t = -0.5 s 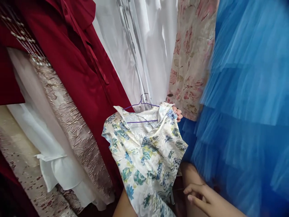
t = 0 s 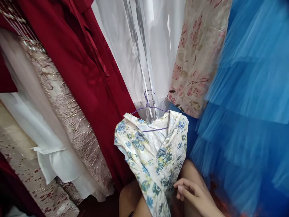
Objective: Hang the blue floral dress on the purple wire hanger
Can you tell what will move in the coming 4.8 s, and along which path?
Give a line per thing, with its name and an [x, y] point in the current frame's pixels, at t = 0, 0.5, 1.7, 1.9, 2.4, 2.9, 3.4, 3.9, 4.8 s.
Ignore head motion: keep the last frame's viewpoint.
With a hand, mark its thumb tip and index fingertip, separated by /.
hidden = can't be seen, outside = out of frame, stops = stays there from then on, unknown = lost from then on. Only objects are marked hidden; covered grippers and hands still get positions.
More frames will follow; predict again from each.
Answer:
blue floral dress: hidden [157, 162] [159, 155] [160, 153] [162, 151] [162, 142] [158, 146] [155, 145] [160, 148]
right hand: [179, 186]/[175, 190] [167, 180]/[172, 178] [170, 183]/[173, 190] [170, 182]/[173, 190] [171, 178]/[175, 187] [173, 172]/[178, 180] [171, 146]/[169, 143] [154, 114]/[156, 120] [172, 116]/[183, 115]

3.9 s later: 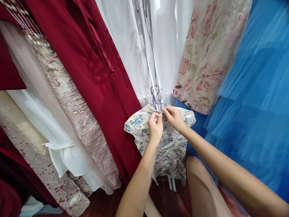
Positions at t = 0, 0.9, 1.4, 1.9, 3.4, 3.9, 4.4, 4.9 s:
blue floral dress: [165, 142] [168, 144] [161, 147] [163, 165] [158, 162] [158, 159] [164, 146] [168, 137]
left hand: [162, 114]/[162, 118] [153, 126]/[138, 117] [136, 125]/[137, 122] [143, 142]/[145, 137] [134, 146]/[137, 140] [139, 157]/[142, 154] [132, 129]/[134, 130] unknown
right hand: [163, 109]/[164, 116] [182, 111]/[194, 110] [189, 127]/[193, 125] [175, 148]/[176, 148] [162, 114]/[165, 115] [170, 116]/[171, 119] [178, 116]/[181, 118] [179, 113]/[185, 115]

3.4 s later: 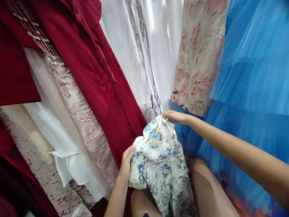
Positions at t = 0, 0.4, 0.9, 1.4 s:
blue floral dress: [160, 163] [161, 160] [165, 149] [169, 138]
left hand: [138, 149]/[140, 144] [143, 160]/[145, 157] [135, 134]/[136, 135] unknown
right hand: [162, 118]/[165, 119] [169, 119]/[170, 122] [176, 119]/[179, 121] [177, 116]/[182, 118]

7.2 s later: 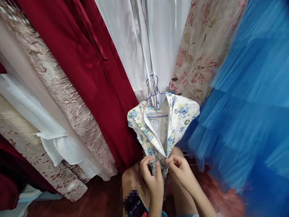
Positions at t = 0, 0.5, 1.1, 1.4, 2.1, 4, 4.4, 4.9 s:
blue floral dress: [162, 136] [162, 134] [156, 136] [157, 140] [159, 126] [180, 181] [156, 148] [156, 136]
left hand: [157, 162]/[152, 158] [167, 162]/[168, 167] [166, 162]/[168, 163] [151, 119]/[153, 113] [119, 104]/[121, 105] unknown
right hand: [167, 159]/[171, 168] [168, 153]/[171, 163] [160, 101]/[160, 106] [158, 109]/[162, 114] [162, 129]/[166, 133] [189, 164]/[184, 162] [171, 123]/[168, 109] [174, 124]/[168, 113]

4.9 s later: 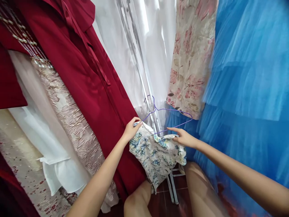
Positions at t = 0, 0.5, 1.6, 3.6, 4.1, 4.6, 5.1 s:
blue floral dress: [158, 154] [163, 153] [163, 157] hidden [160, 166] [159, 164] [161, 150]
purple wire hanger: [162, 119] [162, 119] [162, 119] hidden [152, 118] stops
left hand: [142, 123]/[142, 124] [140, 127]/[139, 129] [124, 133]/[124, 134] unknown
right hand: [175, 139]/[168, 128] [182, 121]/[182, 117] [197, 122]/[182, 127] unknown

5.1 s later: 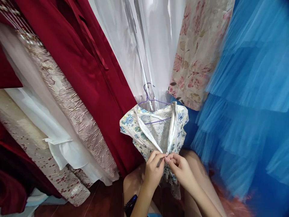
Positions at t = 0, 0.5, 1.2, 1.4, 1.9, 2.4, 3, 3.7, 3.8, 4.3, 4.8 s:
blue floral dress: [157, 137] [158, 139] [161, 140] [159, 142] [153, 137] [155, 127] [171, 150] [183, 161] [178, 153] [161, 149] [153, 133]
left hand: [163, 159]/[168, 157] [166, 163]/[171, 160] [150, 103]/[151, 103] [152, 110]/[153, 109] [147, 115]/[153, 114] [114, 109]/[109, 110] [155, 145]/[153, 146] [175, 168]/[176, 161] [167, 160]/[169, 158] [140, 154]/[141, 149] [123, 111]/[126, 111]
right hand: [167, 158]/[167, 164] [166, 161]/[169, 167] [168, 167]/[173, 172] [168, 150]/[167, 154] [150, 116]/[150, 123] [160, 134]/[163, 140] [177, 161]/[179, 167] [179, 125]/[178, 125] [178, 111]/[178, 111] [167, 109]/[166, 110] [168, 107]/[167, 109]

